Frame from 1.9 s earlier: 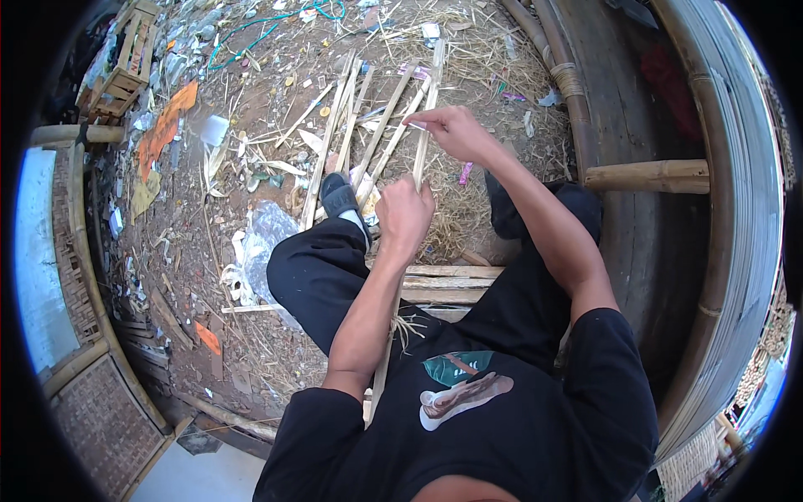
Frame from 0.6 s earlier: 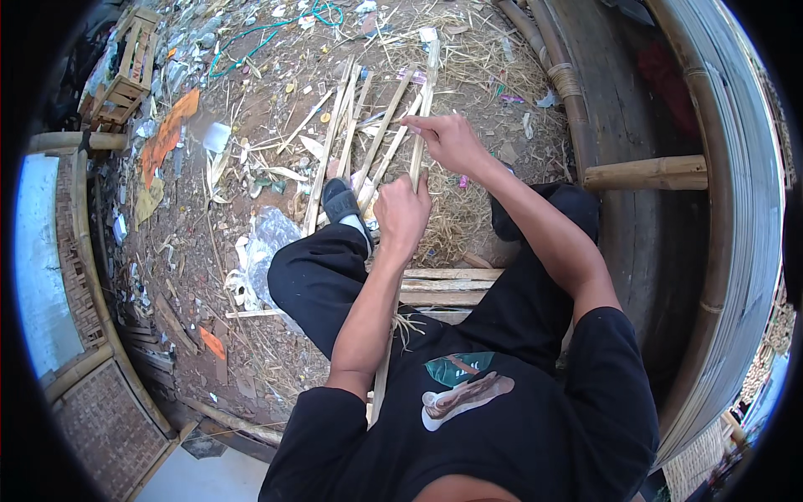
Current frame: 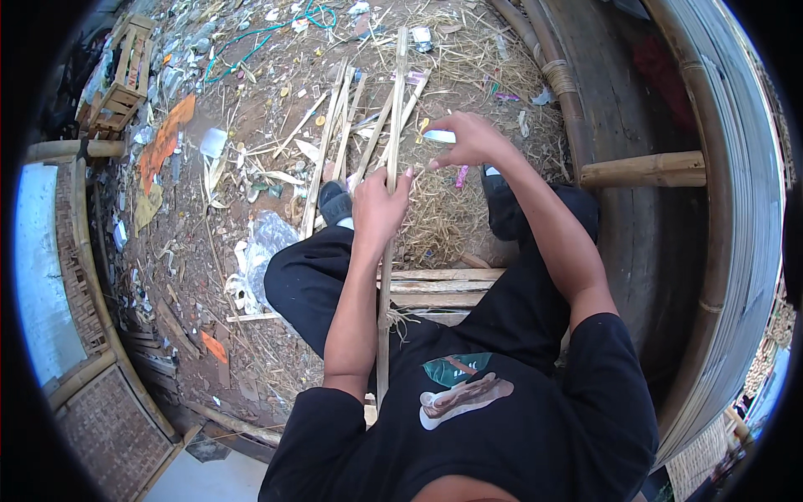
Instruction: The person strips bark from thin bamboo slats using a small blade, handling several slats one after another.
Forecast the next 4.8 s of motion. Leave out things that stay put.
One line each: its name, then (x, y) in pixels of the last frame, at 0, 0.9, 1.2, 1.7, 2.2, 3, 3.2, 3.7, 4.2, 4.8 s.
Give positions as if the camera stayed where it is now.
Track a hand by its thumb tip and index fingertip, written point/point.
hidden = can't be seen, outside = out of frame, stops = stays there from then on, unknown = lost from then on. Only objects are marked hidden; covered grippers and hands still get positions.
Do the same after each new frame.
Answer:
long pale bamboo slat: (389, 226) (420, 223) (440, 217) (445, 220) (449, 227) (440, 224) (442, 223) (419, 217) (410, 216) (383, 209)
small metal blade: (439, 136) (460, 70) (493, 63) (493, 73) (510, 72) (499, 71) (496, 73) (439, 118) (419, 147) (435, 123)
left hand: (408, 168)/(393, 184) (439, 185)/(432, 199) (454, 206)/(455, 224) (458, 215)/(454, 189) (465, 225)/(459, 193) (459, 209)/(452, 182) (457, 218)/(452, 188) (438, 197)/(429, 173) (431, 189)/(427, 169) (402, 165)/(400, 151)
right hand: (432, 147)/(430, 126) (442, 73)/(445, 84) (479, 61)/(472, 67) (497, 69)/(488, 54) (510, 66)/(503, 51) (504, 74)/(492, 56) (503, 73)/(493, 57) (452, 111)/(433, 99) (433, 138)/(412, 127) (434, 126)/(427, 119)

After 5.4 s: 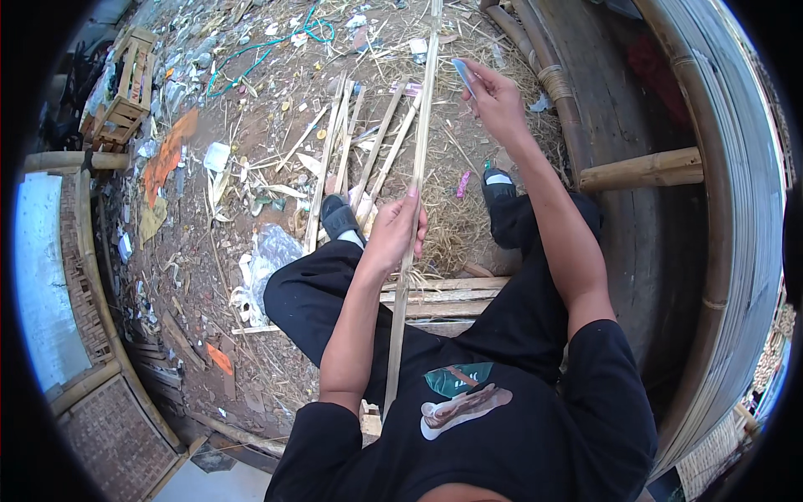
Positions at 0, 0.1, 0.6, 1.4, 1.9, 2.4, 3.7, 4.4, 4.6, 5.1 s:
long pale bamboo slat: (414, 220) (424, 222) (443, 225) (433, 233) (424, 234) (419, 232) (411, 227) (411, 226) (430, 227) (426, 230)
small metal blade: (463, 75) (465, 69) (480, 63) (470, 90) (456, 104) (442, 118) (440, 125) (461, 89) (472, 86) (455, 97)
left hand: (412, 184)/(425, 217) (422, 192)/(433, 231) (446, 211)/(459, 206) (441, 221)/(448, 219) (434, 217)/(440, 226) (425, 211)/(436, 204) (416, 195)/(426, 209) (419, 197)/(423, 206) (438, 206)/(439, 221) (436, 191)/(451, 201)
right hand: (465, 76)/(456, 60) (470, 71)/(460, 54) (486, 67)/(478, 47) (479, 88)/(464, 74) (465, 104)/(448, 92) (453, 118)/(433, 106) (433, 120)/(433, 117) (456, 91)/(450, 83) (470, 74)/(466, 65) (453, 88)/(443, 76)

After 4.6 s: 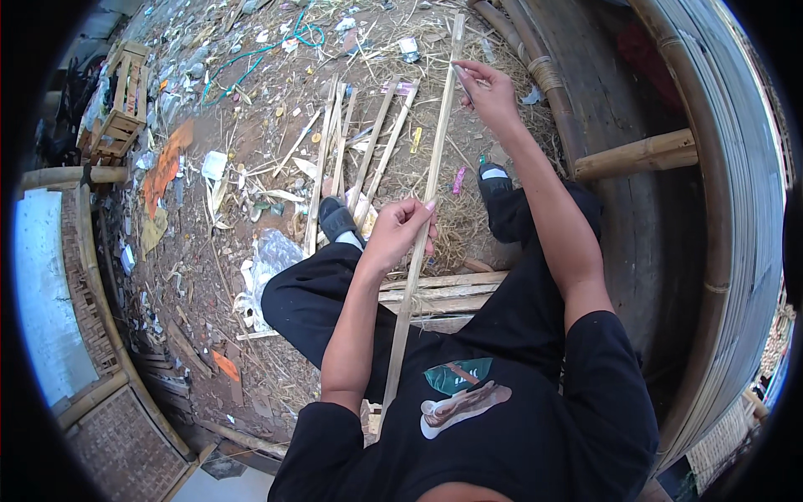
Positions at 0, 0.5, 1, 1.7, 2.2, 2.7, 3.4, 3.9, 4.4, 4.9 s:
long pale bamboo slat: (425, 223) (422, 226) (422, 227) (408, 228) (418, 225) (404, 230) (412, 237) (408, 240) (402, 227) (406, 224)
small metal blade: (462, 82) (445, 93) (445, 85) (418, 121) (435, 87) (410, 121) (427, 101) (422, 119) (421, 102) (417, 88)
left hand: (432, 202)/(434, 218) (429, 187)/(445, 196) (428, 185)/(434, 209) (409, 172)/(418, 194) (429, 193)/(418, 169) (412, 186)/(409, 168) (424, 198)/(421, 180) (417, 198)/(420, 183) (412, 183)/(423, 188) (411, 179)/(417, 202)
right hand: (459, 69)/(455, 61) (443, 84)/(433, 73) (458, 81)/(437, 65) (422, 115)/(404, 106) (446, 84)/(425, 69) (420, 115)/(397, 105) (436, 97)/(417, 84) (426, 121)/(406, 112) (427, 102)/(416, 84) (424, 84)/(429, 88)

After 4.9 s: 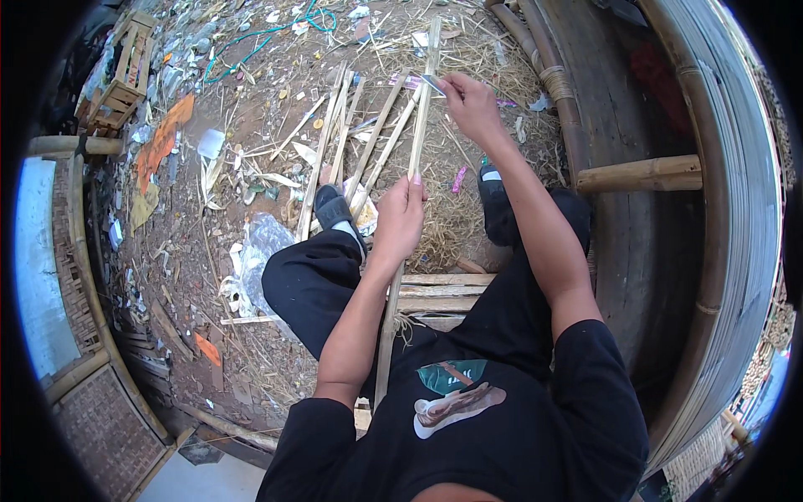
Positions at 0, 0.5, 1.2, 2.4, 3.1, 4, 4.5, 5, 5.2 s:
long pale bamboo slat: (408, 220) (400, 221) (410, 226) (399, 223) (383, 223) (392, 219) (393, 232) (392, 300) (390, 317)
small metal blade: (432, 83) (419, 100) (433, 89) (407, 119) (426, 88) (444, 94) (448, 100) (495, 92) (513, 82)
left hand: (417, 174)/(420, 197) (410, 171)/(409, 192) (420, 175)/(418, 193) (408, 173)/(407, 190) (397, 182)/(394, 203) (413, 188)/(417, 200) (413, 227)/(408, 224) (405, 331)/(396, 313) (412, 334)/(401, 308)
right hand: (439, 79)/(443, 84) (427, 96)/(423, 94) (440, 91)/(423, 76) (433, 136)/(400, 110) (450, 113)/(427, 79) (429, 92)/(439, 103) (439, 98)/(444, 107) (481, 87)/(473, 104) (499, 75)/(491, 94)

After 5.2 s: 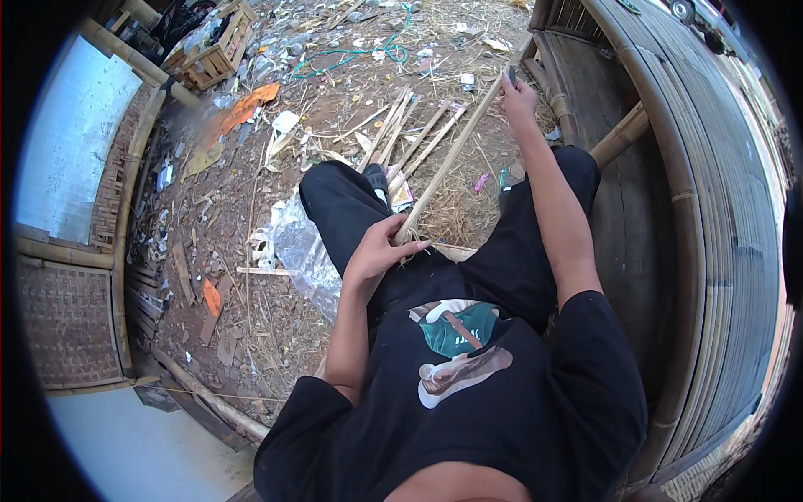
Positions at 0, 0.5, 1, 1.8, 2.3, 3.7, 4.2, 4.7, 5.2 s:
long pale bamboo slat: (406, 231) (389, 192) (406, 178) (438, 157) (443, 178) (442, 178) (435, 181) (439, 174) (437, 175)
small metal blade: (512, 77) (497, 68) (476, 76) (477, 99) (485, 118) (482, 116) (454, 142) (471, 121) (460, 128)
left hand: (423, 237)/(419, 221) (415, 181)/(414, 177) (433, 161)/(428, 162) (450, 150)/(450, 151) (454, 177)/(454, 167) (456, 174)/(453, 170) (447, 167)/(443, 169) (461, 170)/(451, 173) (457, 173)/(451, 170)
right hand: (503, 72)/(498, 84) (488, 70)/(485, 74) (478, 79)/(473, 70) (487, 103)/(474, 88) (493, 122)/(480, 107) (489, 119)/(477, 106) (463, 140)/(448, 130) (474, 120)/(467, 108) (461, 128)/(451, 115)

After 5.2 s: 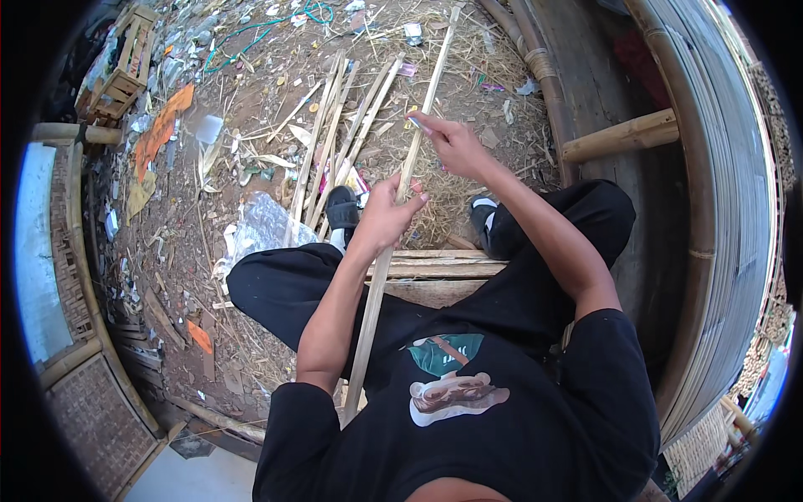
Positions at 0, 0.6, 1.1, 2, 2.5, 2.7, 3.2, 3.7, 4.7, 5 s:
long pale bamboo slat: (400, 201) (397, 197) (401, 199) (413, 198) (419, 192) (416, 192) (411, 193) (411, 196) stops
small metal blade: (420, 125) (416, 128) (421, 133) (431, 105) (443, 102) (443, 106) (438, 104) (445, 93) (449, 105) (456, 100)
left hand: (425, 195)/(417, 190) (421, 193)/(414, 186) (423, 191)/(418, 186) (441, 186)/(430, 171) (442, 190)/(436, 190) (439, 189)/(433, 190) (437, 190)/(432, 191) (428, 186)/(421, 199) (427, 193)/(418, 204) (425, 197)/(417, 207)
right hand: (421, 125)/(405, 109) (421, 131)/(406, 119) (420, 133)/(408, 122) (430, 104)/(424, 90) (443, 100)/(431, 87) (444, 103)/(428, 88) (453, 100)/(430, 82) (461, 91)/(439, 74) (458, 101)/(440, 86) (460, 104)/(443, 87)

